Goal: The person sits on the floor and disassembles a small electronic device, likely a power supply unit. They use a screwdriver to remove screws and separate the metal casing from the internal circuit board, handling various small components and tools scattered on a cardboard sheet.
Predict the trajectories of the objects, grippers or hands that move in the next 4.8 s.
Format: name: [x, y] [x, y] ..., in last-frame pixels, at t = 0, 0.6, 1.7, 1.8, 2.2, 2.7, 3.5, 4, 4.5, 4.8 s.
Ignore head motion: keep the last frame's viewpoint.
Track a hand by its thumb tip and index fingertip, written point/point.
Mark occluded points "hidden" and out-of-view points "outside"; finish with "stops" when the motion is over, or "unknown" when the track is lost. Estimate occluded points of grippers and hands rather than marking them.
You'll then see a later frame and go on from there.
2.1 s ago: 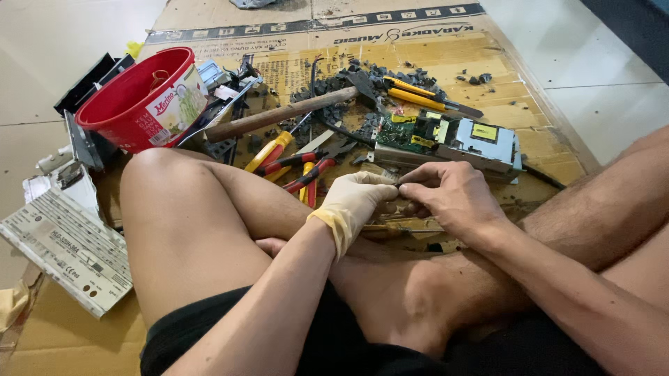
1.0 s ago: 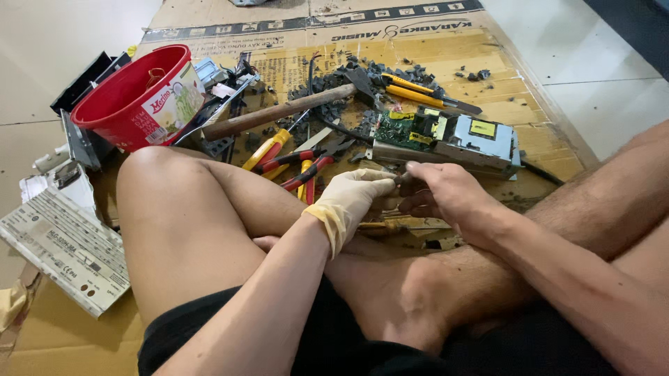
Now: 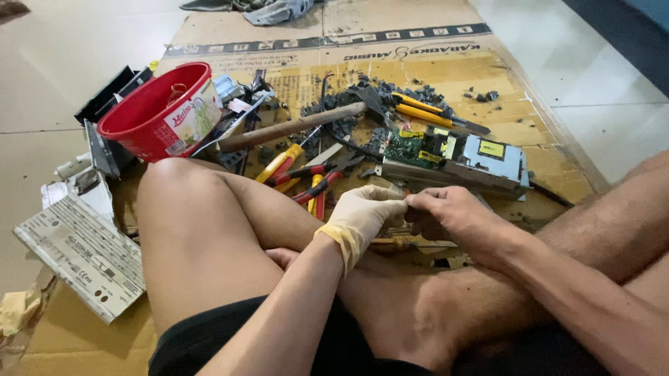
orange-handled paintbrush: hidden hidden [386, 196] [386, 196] [397, 196] [405, 192] [411, 188] [428, 170] [368, 160] [299, 141]
green circuit board with transformers: [456, 153] [456, 153] [456, 153] [456, 153] [456, 153] [456, 153] [456, 153] [461, 137] [467, 121] [450, 129]
silver power supply casing with cable: [447, 178] [447, 178] [447, 178] [447, 178] [447, 178] [447, 178] [447, 178] [468, 160] [459, 149] [417, 154]
long yellow and red screwdriver: [284, 160] [284, 160] [284, 160] [284, 160] [284, 160] [284, 160] [289, 144] [268, 145] [264, 132] [264, 132]
red and black pliers: [323, 175] [323, 175] [323, 175] [323, 175] [323, 175] [323, 175] [332, 163] [287, 147] [320, 74] [320, 74]
yellow-handled knife: [317, 161] [317, 161] [317, 161] [317, 161] [317, 161] [317, 161] [321, 148] hidden hidden hidden
slotted metal bracket: hidden hidden [476, 202] [476, 202] [476, 202] [476, 202] [476, 202] [505, 175] [522, 157] [522, 157]
left hand: [410, 207]/[403, 200] [414, 205]/[409, 195] [127, 61]/[144, 71] [169, 90]/[189, 101] [372, 209]/[365, 207] [388, 225]/[376, 221] [327, 187]/[305, 167] [281, 176]/[254, 169] [386, 162]/[386, 184] [306, 157]/[304, 165]
right hand: [405, 202]/[403, 216] [414, 200]/[404, 208] [405, 207]/[403, 226] [406, 206]/[404, 216] [419, 217]/[427, 199] [427, 198]/[439, 206] [428, 225]/[443, 229] [451, 197]/[461, 192] [401, 228]/[397, 189] [425, 167]/[404, 112]

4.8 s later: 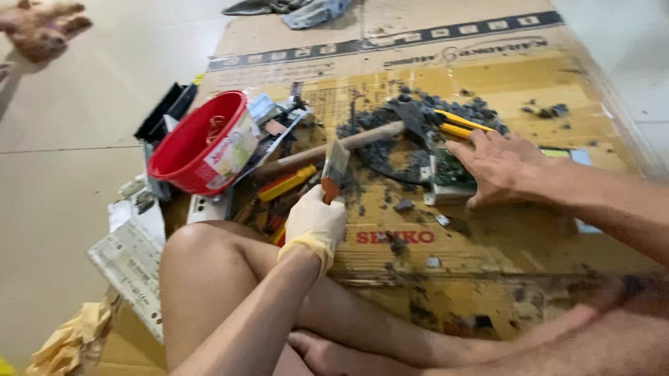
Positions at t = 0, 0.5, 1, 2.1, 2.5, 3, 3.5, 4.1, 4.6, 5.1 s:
orange-handled paintbrush: [332, 180] [339, 152] [310, 154] [440, 232] [472, 306] [418, 216] [422, 208] [410, 213] stops
green circuit board with transformers: [502, 167] [528, 174] [582, 171] [605, 159] stops
silver power supply casing with cable: [460, 194] [480, 194] [563, 187] [575, 182] stops
wooden-handled hammer: [345, 145] [368, 140] [307, 119] [314, 155] stops
small black rubbery component: hidden hidden hidden hidden hidden hidden hidden [470, 229] [475, 238] [451, 247]
left hand: [339, 200]/[337, 203] [328, 171]/[316, 169] [318, 167]/[306, 186] [402, 236]/[447, 235] [440, 311]/[456, 311] [397, 231]/[408, 235] [418, 218]/[415, 225] [473, 234]/[467, 225] [477, 232]/[459, 229] [461, 257]/[450, 254]
right hand: [469, 206]/[448, 143] [492, 199]/[478, 150] [523, 190]/[535, 145] [519, 189]/[521, 181] [524, 185]/[527, 201] [505, 219]/[516, 227] [560, 198]/[548, 206] [465, 220]/[463, 240] [468, 229]/[467, 244] [463, 243]/[463, 257]

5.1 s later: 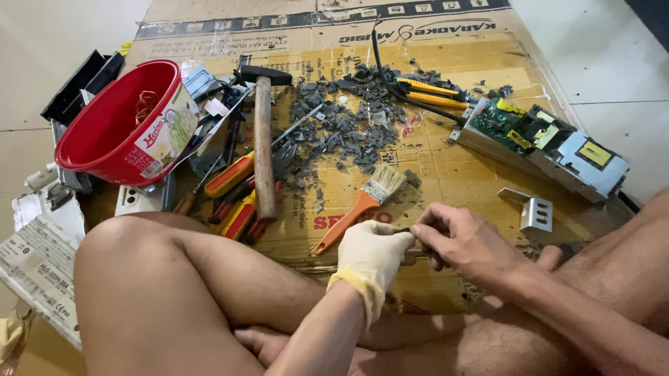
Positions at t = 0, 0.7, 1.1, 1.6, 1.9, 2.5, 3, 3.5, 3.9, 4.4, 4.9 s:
small black rubbery component: [407, 231] [390, 233] [378, 246] [382, 248] [383, 249] [383, 250] [389, 211] hidden hidden hidden hidden
left hand: [416, 240]/[405, 237] [388, 232]/[388, 233] [374, 243]/[378, 246] [370, 246]/[373, 251] [371, 246]/[382, 253] [373, 246]/[381, 252] [384, 203]/[403, 217] [199, 119]/[265, 80] [219, 119]/[267, 81] [220, 103]/[261, 76] [217, 111]/[282, 87]
right hand: [418, 226]/[418, 240] [417, 220]/[429, 234] [487, 291]/[484, 252] [473, 256]/[464, 252] [474, 296]/[507, 273] [479, 259]/[481, 263] [391, 216]/[381, 216] [425, 209]/[417, 219] [425, 207]/[420, 219] [423, 209]/[417, 220] [421, 211]/[417, 214]

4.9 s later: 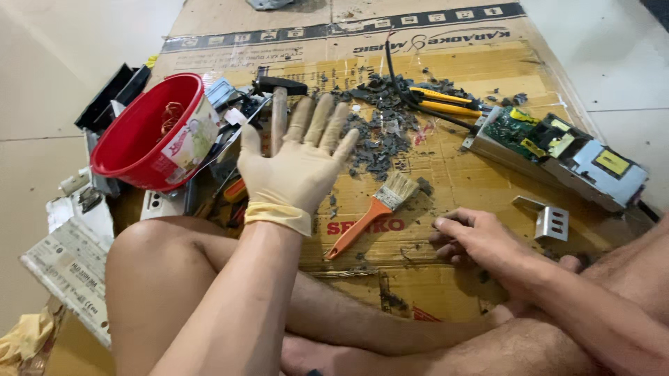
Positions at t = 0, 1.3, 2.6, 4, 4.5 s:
orange-handled paintbrush: [379, 206] [454, 207] [462, 162] [297, 144] [297, 144]
green circuit board with transformers: [565, 147] [565, 147] [565, 147] [565, 147] [551, 144]
silver power supply casing with cable: [547, 173] [547, 173] [547, 173] [547, 173] [519, 164]
small black rubbery component: hidden hidden [512, 195] [395, 225] [135, 109]
left hand: [240, 123]/[301, 100] [435, 230]/[441, 232] [437, 179]/[438, 178] [363, 200]/[395, 217] [133, 156]/[191, 131]
right hand: [436, 220]/[432, 222] [545, 160]/[534, 171] [517, 175]/[498, 192] [390, 228]/[393, 209] [509, 182]/[562, 121]

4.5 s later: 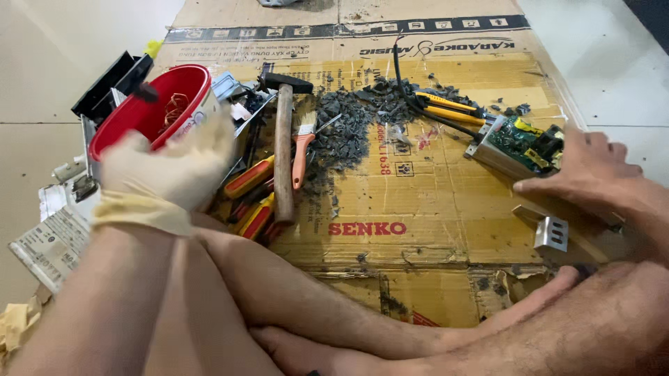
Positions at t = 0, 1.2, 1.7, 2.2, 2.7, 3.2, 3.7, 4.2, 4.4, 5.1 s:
green circuit board with transformers: [554, 153] [436, 207] [436, 209] [440, 210] stops
silver power supply casing with cable: [523, 170] [559, 166] stops
wooden-handled hammer: [283, 143] [283, 143] [283, 136] [288, 143] [292, 144] [267, 136] [249, 132] stops
long yellow and red screwdriver: [254, 174] [254, 174] [254, 174] [271, 158] [261, 162] [264, 162] [267, 162] [263, 166] [263, 166] [269, 164]
yellow and red screwdriver: [258, 218] [258, 218] [258, 218] [258, 218] [258, 218] [258, 218] [258, 218] [258, 218] [277, 203] [277, 222]
left hand: [141, 141]/[200, 120] [350, 220]/[341, 230] [342, 183]/[329, 180] [286, 171]/[267, 171] [290, 173]/[282, 182] [278, 195]/[280, 181] [295, 204]/[278, 195] [273, 201]/[270, 204] [279, 216]/[271, 203] [265, 178]/[272, 169]
right hand: [512, 188]/[566, 130] [440, 233]/[428, 184] [437, 233]/[424, 188] [438, 234]/[424, 190] [438, 234]/[424, 189] [438, 234]/[424, 189] [440, 234]/[424, 191] [439, 233]/[425, 191] [440, 231]/[425, 191] [439, 234]/[443, 175]

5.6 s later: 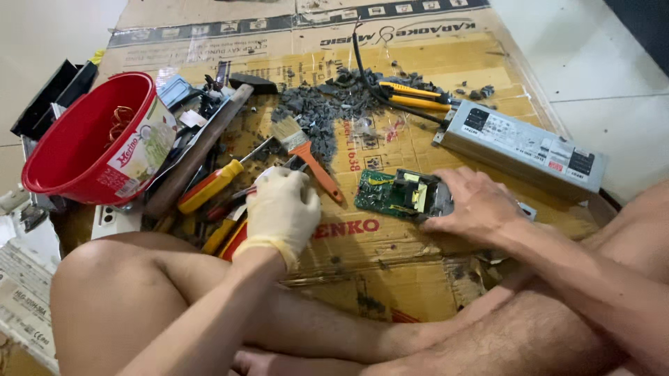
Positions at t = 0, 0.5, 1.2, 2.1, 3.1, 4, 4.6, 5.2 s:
green circuit board with transformers: [420, 196] [427, 198] [424, 197] [422, 197] [403, 217] [405, 220] [353, 218] [406, 223]
yellow and red screwdriver: [235, 240] [261, 225] [292, 207] stops
red and black pliers: [261, 185] [277, 189] [297, 156] stops
thin amber-handled screwdriver: [162, 228] [162, 228] [162, 228] [164, 220] [371, 231] [394, 233] [392, 239] [389, 245]
left hand: [314, 194]/[307, 187] [265, 233]/[258, 217] [291, 239]/[286, 220] [230, 199]/[211, 195] [372, 246]/[377, 231] [384, 236]/[383, 227] [416, 240]/[415, 226] [376, 246]/[381, 238]
right hand: [419, 224]/[434, 172] [461, 237]/[468, 182] [456, 239]/[465, 183] [452, 233]/[466, 183] [410, 248]/[427, 201] [403, 245]/[416, 202] [422, 240]/[422, 206] [398, 260]/[425, 204]

